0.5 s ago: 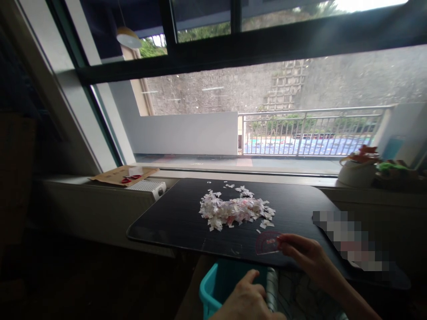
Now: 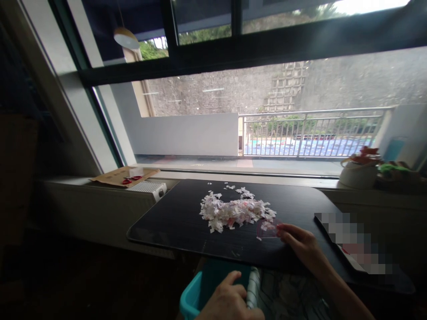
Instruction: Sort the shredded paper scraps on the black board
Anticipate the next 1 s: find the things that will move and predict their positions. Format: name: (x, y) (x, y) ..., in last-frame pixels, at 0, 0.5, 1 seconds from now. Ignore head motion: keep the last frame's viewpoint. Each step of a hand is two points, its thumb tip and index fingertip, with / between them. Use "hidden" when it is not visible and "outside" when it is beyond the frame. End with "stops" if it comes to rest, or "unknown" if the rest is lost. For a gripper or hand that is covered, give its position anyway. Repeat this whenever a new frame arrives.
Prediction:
red transparent plastic protractor: (270, 229) (273, 229) (273, 244)
teal plastic bin: (211, 287) (197, 287) (190, 288)
white striped fabric basket: (287, 296) (271, 294) (264, 294)
right hand: (281, 230)/(277, 226) (285, 233)/(280, 228) (286, 244)/(281, 239)

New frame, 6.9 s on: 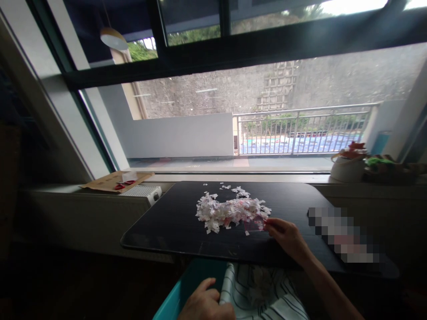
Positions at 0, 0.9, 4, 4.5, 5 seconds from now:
red transparent plastic protractor: (258, 224) (259, 237) (278, 223) (275, 225) (283, 223)
right hand: (265, 226)/(263, 224) (269, 232)/(264, 232) (289, 222)/(284, 218) (287, 224)/(281, 220) (295, 224)/(290, 220)

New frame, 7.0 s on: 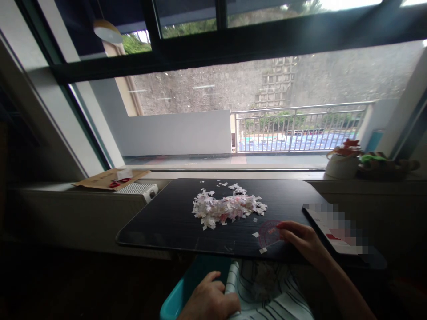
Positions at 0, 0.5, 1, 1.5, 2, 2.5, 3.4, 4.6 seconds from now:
red transparent plastic protractor: (270, 235) (271, 241) (267, 222) (265, 233) (271, 238) (270, 239) (267, 238) (259, 234)
teal plastic bin: (194, 284) (194, 284) (195, 283) (195, 283) (195, 283) (195, 283) (198, 283) (222, 285)
white striped fabric basket: (266, 289) (265, 289) (266, 288) (266, 288) (266, 288) (266, 288) (270, 289) (291, 289)
left hand: outside/(233, 319) outside/(232, 319) outside/(234, 317) outside/(233, 317) outside/(233, 316) outside/(233, 316) outside/(234, 319) (268, 319)/(262, 319)
right hand: (281, 231)/(276, 227) (281, 233)/(276, 232) (278, 224)/(274, 220) (277, 232)/(273, 229) (281, 234)/(276, 233) (280, 233)/(276, 231) (279, 235)/(274, 233) (272, 234)/(267, 233)

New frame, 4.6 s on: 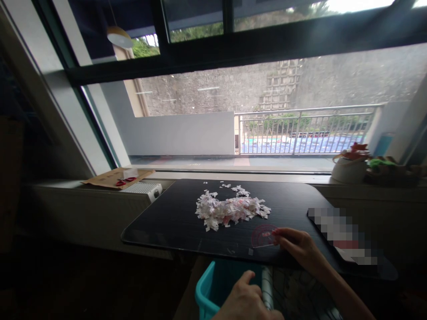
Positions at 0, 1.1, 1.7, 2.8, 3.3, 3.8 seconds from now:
red transparent plastic protractor: (263, 237) (259, 246) (258, 238) (225, 225) (224, 228) (221, 230)
right hand: (276, 238)/(271, 236) (271, 243)/(267, 243) (270, 241)/(266, 240) (235, 228)/(233, 225) (233, 229)/(230, 226) (230, 231)/(228, 228)

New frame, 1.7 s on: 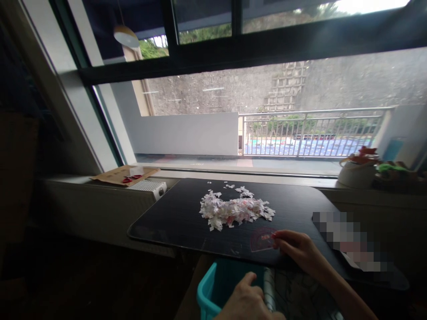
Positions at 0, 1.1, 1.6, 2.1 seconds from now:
red transparent plastic protractor: (263, 240) (230, 226) (229, 228) (225, 230)
right hand: (275, 243)/(271, 242) (239, 229)/(237, 226) (237, 230)/(235, 226) (235, 232)/(232, 229)

